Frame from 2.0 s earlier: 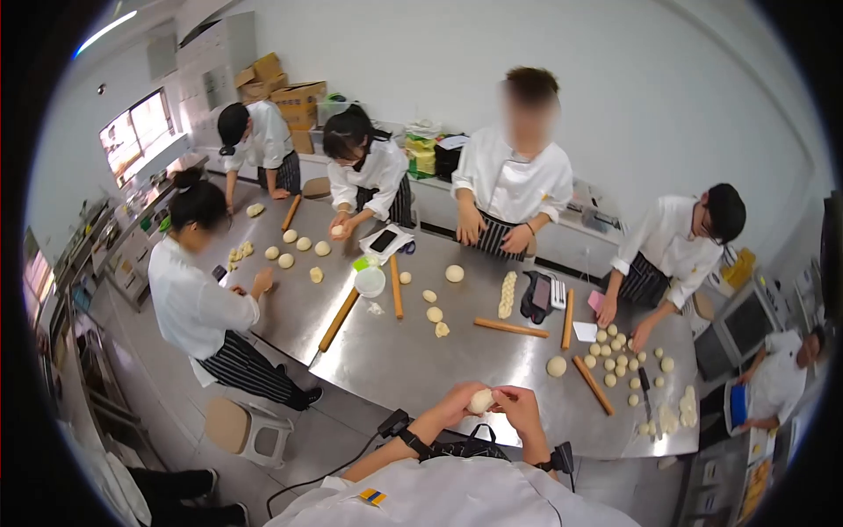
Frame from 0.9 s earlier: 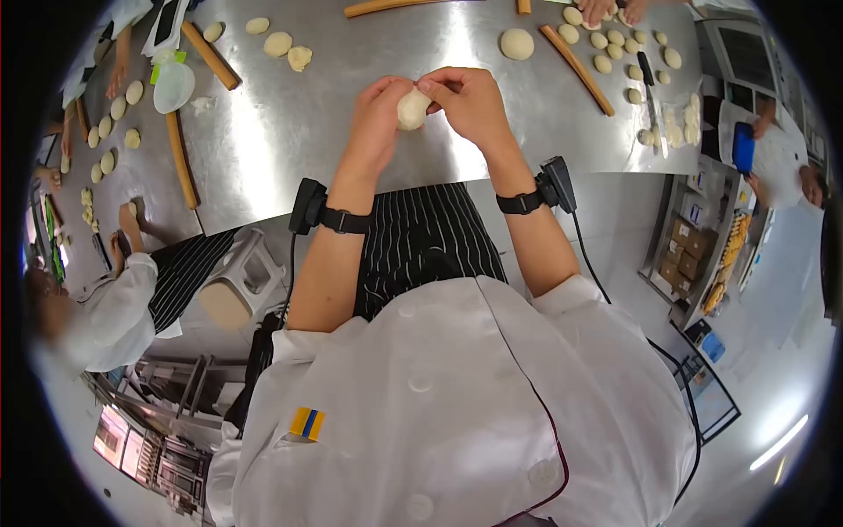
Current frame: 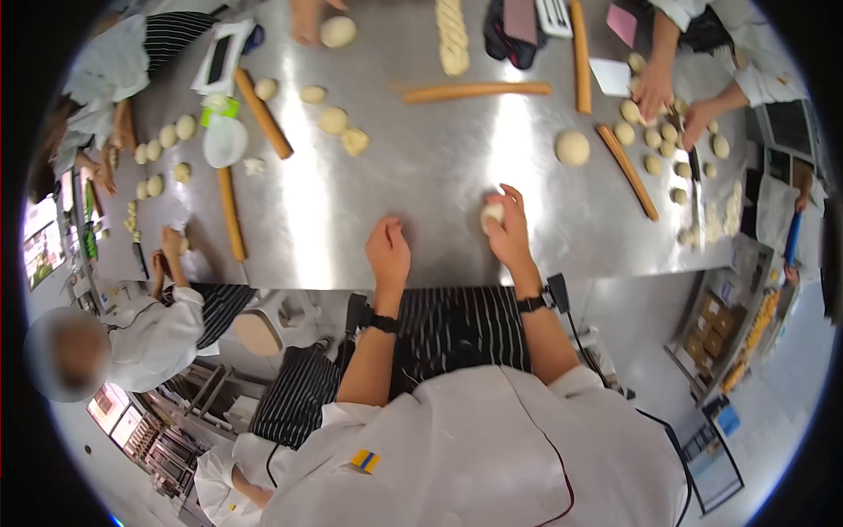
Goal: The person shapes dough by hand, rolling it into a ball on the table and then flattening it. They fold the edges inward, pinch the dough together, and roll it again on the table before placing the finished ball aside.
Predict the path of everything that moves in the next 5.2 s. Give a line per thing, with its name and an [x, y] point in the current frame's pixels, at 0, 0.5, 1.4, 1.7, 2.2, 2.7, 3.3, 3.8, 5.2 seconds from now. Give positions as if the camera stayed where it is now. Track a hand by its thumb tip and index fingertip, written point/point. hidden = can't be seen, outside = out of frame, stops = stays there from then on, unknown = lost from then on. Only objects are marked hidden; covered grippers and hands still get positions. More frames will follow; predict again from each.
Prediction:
pale dough ball: [493, 216] [499, 212] [477, 182] [463, 191] [488, 172] [459, 204] [469, 198] [446, 171] [474, 194]
left hand: [393, 223]/[402, 221] [355, 234]/[358, 231] [320, 104]/[321, 83] [326, 110]/[329, 100] [355, 234]/[358, 231] [357, 237]/[360, 234] [354, 232]/[358, 228] [358, 231]/[360, 228] [358, 238]/[362, 235]
right hand: [490, 218]/[489, 200] [489, 202]/[496, 194] [463, 174]/[466, 171] [453, 183]/[456, 183] [479, 164]/[480, 160] [447, 193]/[447, 190] [458, 185]/[458, 187] [436, 162]/[436, 161] [464, 183]/[467, 185]

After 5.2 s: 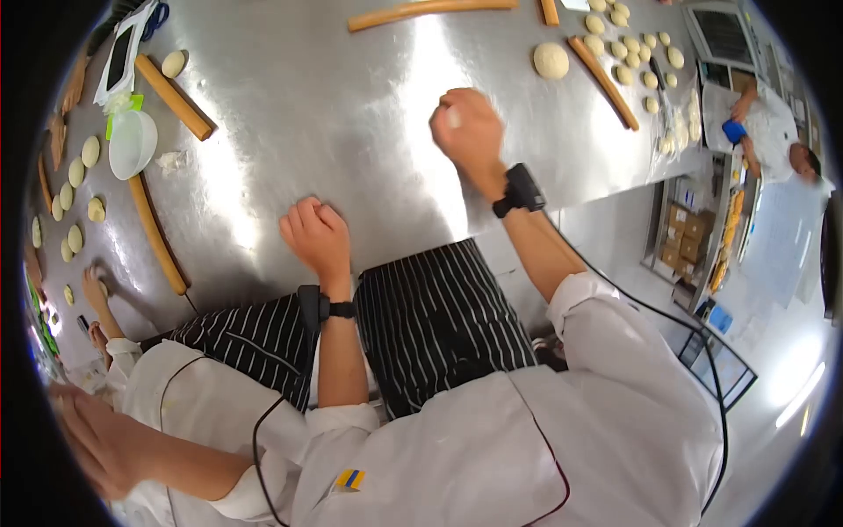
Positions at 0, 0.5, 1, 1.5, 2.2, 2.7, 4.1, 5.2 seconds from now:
pale dough ball: [458, 119] [466, 173] [511, 136] [494, 141] [496, 108] [506, 163] [467, 146] [557, 154]
left hand: [317, 213]/[321, 208] [316, 211]/[318, 207] [312, 211]/[315, 208] [306, 207]/[308, 205] [308, 211]/[311, 207] [309, 209]/[312, 205] [311, 208]/[314, 204] [369, 220]/[372, 216]
right hand: [443, 108]/[448, 109] [455, 158]/[459, 162] [499, 123]/[503, 123] [477, 134]/[478, 133] [487, 98]/[488, 96] [488, 148]/[492, 148] [472, 139]/[475, 106] [539, 146]/[541, 138]

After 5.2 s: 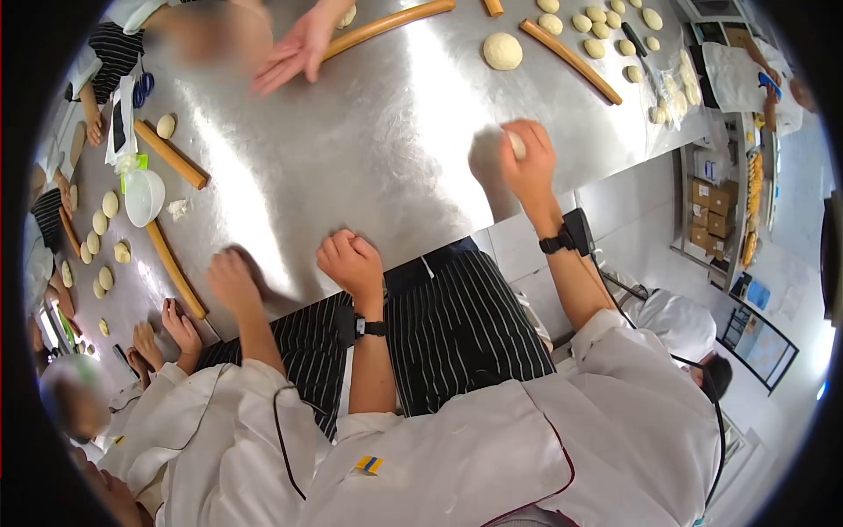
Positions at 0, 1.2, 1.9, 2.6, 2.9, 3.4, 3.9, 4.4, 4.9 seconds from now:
pale dough ball: [518, 145] [458, 137] [429, 140] [432, 137] [440, 153] [446, 99] [445, 151] [452, 98] [471, 153]
left hand: [348, 240]/[351, 235] [345, 240]/[348, 236] [356, 217]/[356, 216] [357, 217]/[357, 215] [357, 215]/[357, 212] [359, 218]/[358, 218] [354, 211]/[354, 210] [360, 218]/[359, 217] [359, 217]/[359, 214]
right hand: [497, 141]/[497, 133] [441, 129]/[442, 123] [407, 135]/[413, 135] [413, 133]/[414, 130] [420, 143]/[422, 141] [432, 91]/[434, 89] [428, 139]/[428, 136] [440, 91]/[440, 84] [457, 145]/[461, 142]

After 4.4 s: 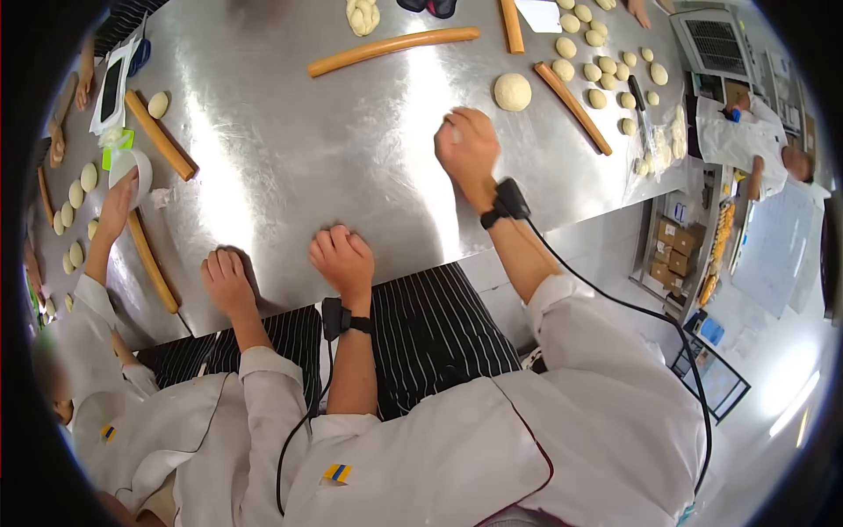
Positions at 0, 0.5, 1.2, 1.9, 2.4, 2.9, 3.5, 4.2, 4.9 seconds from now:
pale dough ball: [460, 134] [467, 190] [473, 170] [469, 133] [471, 169] [439, 140] [455, 171] [461, 148] [451, 153]
right hand: [449, 125]/[452, 119] [455, 181]/[460, 179] [462, 157]/[462, 154] [459, 123]/[459, 122] [460, 153]/[463, 150] [423, 133]/[429, 135] [438, 143]/[441, 141] [449, 140]/[451, 135] [436, 143]/[441, 140]

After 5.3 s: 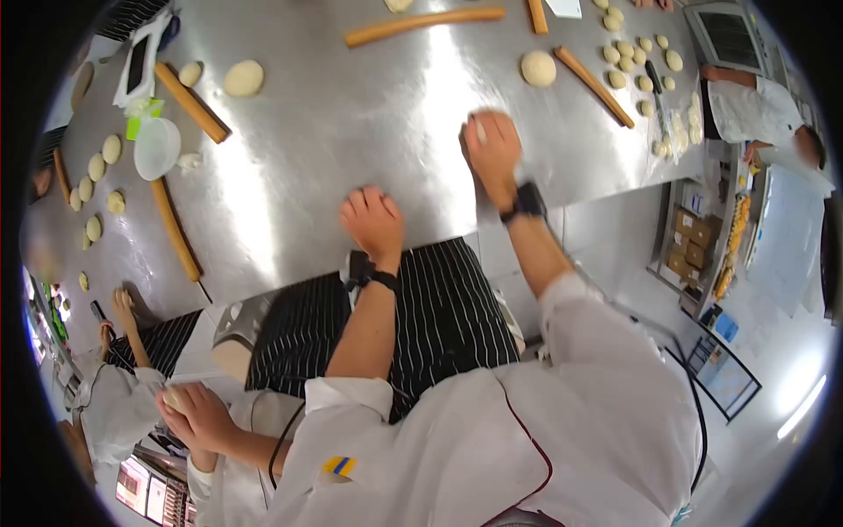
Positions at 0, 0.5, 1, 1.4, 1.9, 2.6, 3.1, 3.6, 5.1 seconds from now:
pale dough ball: [485, 133] [478, 161] [469, 119] [470, 96] [491, 99] [472, 90] [492, 110] [482, 140] [436, 114]
left hand: [379, 195]/[378, 192] [378, 206]/[374, 202] [326, 224]/[317, 217] stops
right hand: [473, 123]/[474, 120] [468, 146]/[472, 145] [454, 105]/[457, 99] [458, 85]/[461, 84] [481, 93]/[483, 87] [461, 85]/[462, 80] [481, 101]/[484, 98] [468, 124]/[473, 124] [417, 116]/[418, 98]

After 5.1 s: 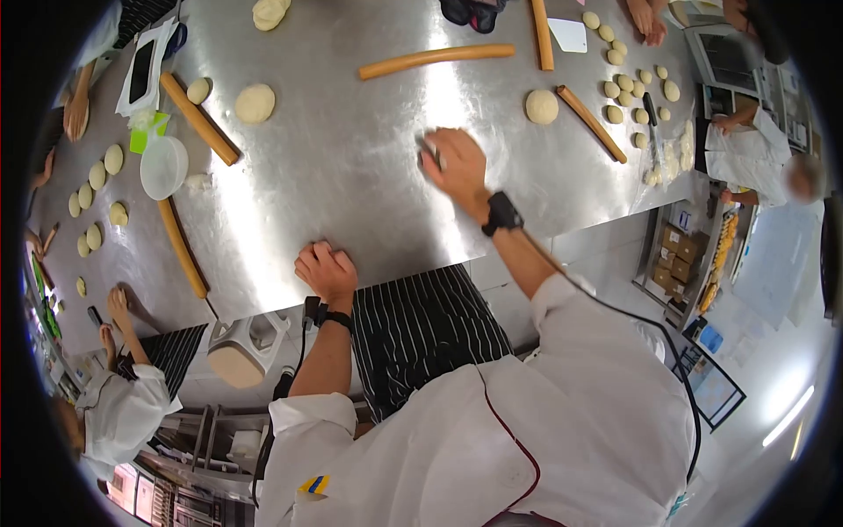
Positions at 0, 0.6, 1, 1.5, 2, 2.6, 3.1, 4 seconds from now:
pale dough ball: [444, 154] [456, 149] [466, 217] [473, 197] [492, 158] [490, 185] [456, 174] [442, 153]
left hand: [334, 251]/[328, 247] [332, 251]/[327, 247] [334, 253]/[325, 256] [329, 242]/[312, 233] [334, 245]/[316, 238] [326, 246]/[318, 245] [332, 253]/[329, 249] [332, 251]/[329, 247]
right hand: [425, 154]/[428, 138] [440, 151]/[449, 128] [453, 217]/[459, 204] [455, 188]/[460, 187] [478, 150]/[484, 149] [476, 171]/[483, 171] [445, 164]/[447, 163] [425, 150]/[436, 139]

